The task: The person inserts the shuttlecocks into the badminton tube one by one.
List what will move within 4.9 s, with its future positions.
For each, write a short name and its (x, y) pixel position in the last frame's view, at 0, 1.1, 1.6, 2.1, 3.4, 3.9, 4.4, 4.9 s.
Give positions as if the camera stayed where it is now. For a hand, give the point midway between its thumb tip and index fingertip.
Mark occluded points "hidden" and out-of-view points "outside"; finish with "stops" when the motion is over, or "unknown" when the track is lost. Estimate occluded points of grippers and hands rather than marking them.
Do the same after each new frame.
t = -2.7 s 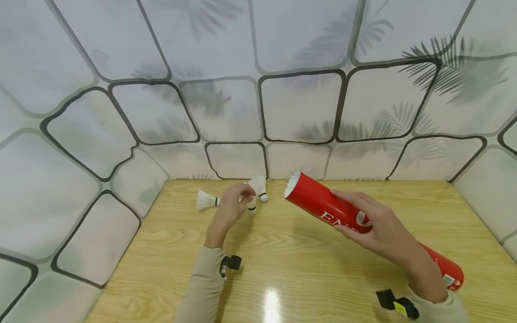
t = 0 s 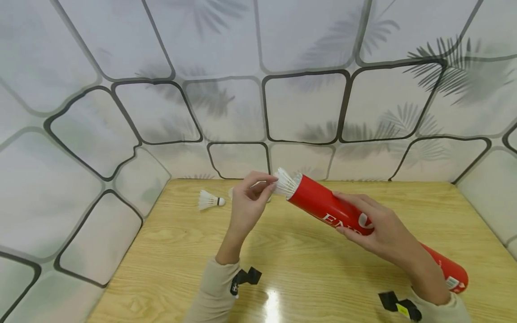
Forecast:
left hand: (275, 183) (289, 190) (291, 192) (293, 192) (258, 177) (233, 175) (214, 177) (204, 188)

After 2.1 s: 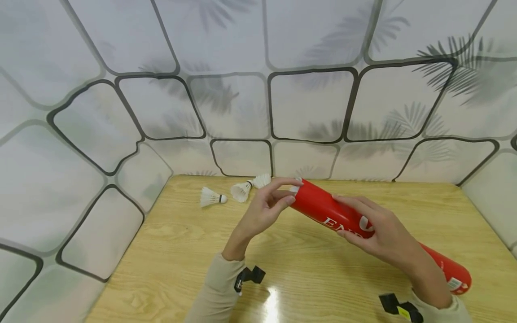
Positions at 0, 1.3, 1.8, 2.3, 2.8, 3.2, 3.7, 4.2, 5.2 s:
red badminton tube: (375, 233) (382, 233) stops
white feather shuttlecock: (212, 197) (212, 197) (212, 197) (212, 197) (212, 197) (216, 198) (213, 197) (212, 187) (233, 177)
left hand: (297, 192) (261, 175) (236, 172) (217, 174) (206, 185) (209, 192) (206, 192) (206, 183) (221, 173)
right hand: (336, 216) (343, 212) (343, 212) (344, 211) (344, 211) (345, 211) (345, 211) (346, 211) (349, 211)

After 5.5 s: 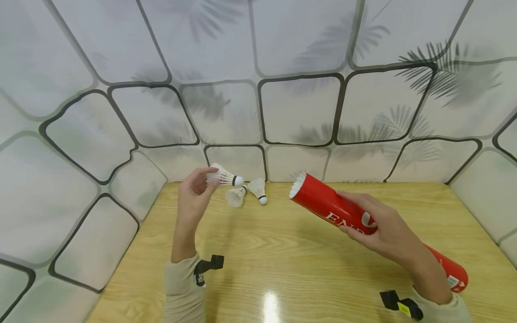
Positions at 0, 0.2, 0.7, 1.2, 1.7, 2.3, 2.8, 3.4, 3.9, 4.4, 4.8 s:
red badminton tube: (374, 231) (373, 230) (370, 231) (368, 231) (366, 233) (364, 233) (364, 233) (363, 233) (364, 234) (367, 234) (370, 235)
white feather shuttlecock: (225, 177) (229, 176) (245, 178) (261, 182) (268, 184) (277, 188) (282, 190) (282, 190) (282, 192) (285, 193) hidden
left hand: (218, 176) (222, 175) (238, 177) (255, 181) (263, 184) (273, 187) (284, 193) (285, 194) stops
right hand: (340, 211) (339, 211) (336, 212) (334, 213) (331, 215) (329, 215) (328, 217) stops

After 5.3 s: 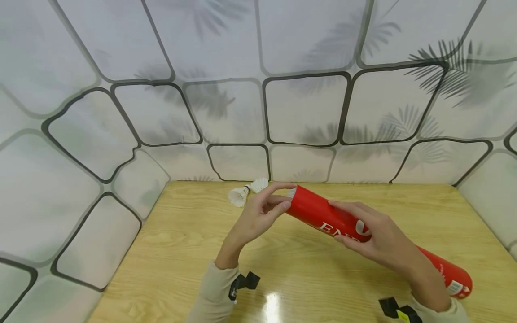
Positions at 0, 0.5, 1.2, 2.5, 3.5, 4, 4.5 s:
white feather shuttlecock: (239, 196) (239, 196) (243, 195) (243, 188) (253, 181) (265, 185) (279, 185)
left hand: (292, 196) (255, 184) (240, 188) (235, 187) (243, 179) (252, 181) (268, 185)

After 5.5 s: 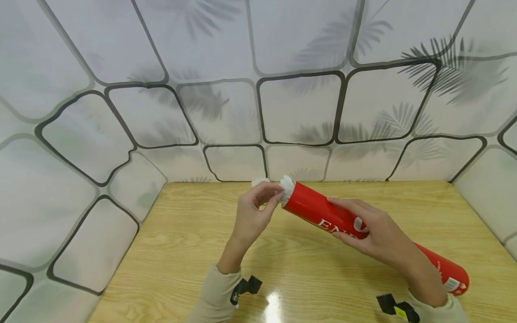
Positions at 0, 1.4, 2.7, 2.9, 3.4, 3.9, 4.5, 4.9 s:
red badminton tube: (371, 236) (368, 237) (374, 238) (373, 238) (374, 237) (379, 232) (379, 234) (386, 233)
white feather shuttlecock: (259, 182) (259, 182) (259, 182) (259, 182) (259, 182) (259, 182) (266, 192) (265, 194)
left hand: (283, 194) (286, 196) (292, 196) (291, 195) (280, 188) (257, 177) (260, 185) (258, 191)
right hand: (332, 217) (328, 219) (329, 222) (329, 222) (335, 218) (344, 213) (344, 214) (349, 213)

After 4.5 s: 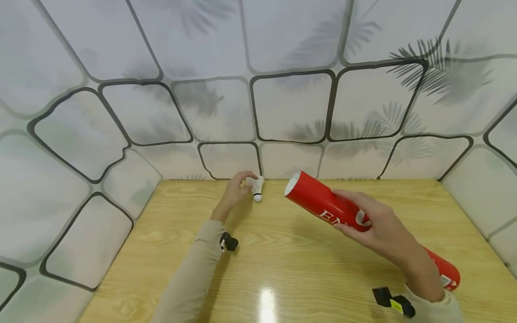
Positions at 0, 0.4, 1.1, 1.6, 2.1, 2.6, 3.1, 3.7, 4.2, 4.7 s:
white feather shuttlecock: (257, 188) (255, 190) (252, 189) (247, 186) (250, 178) (255, 178) (263, 182) (272, 186) stops
left hand: (254, 182) (252, 189) (251, 188) (246, 185) (251, 179) (256, 180) (262, 184) (273, 190) (278, 192) (279, 193)
right hand: (334, 210) (339, 208) (336, 208) (331, 210) (329, 211) (326, 212) stops

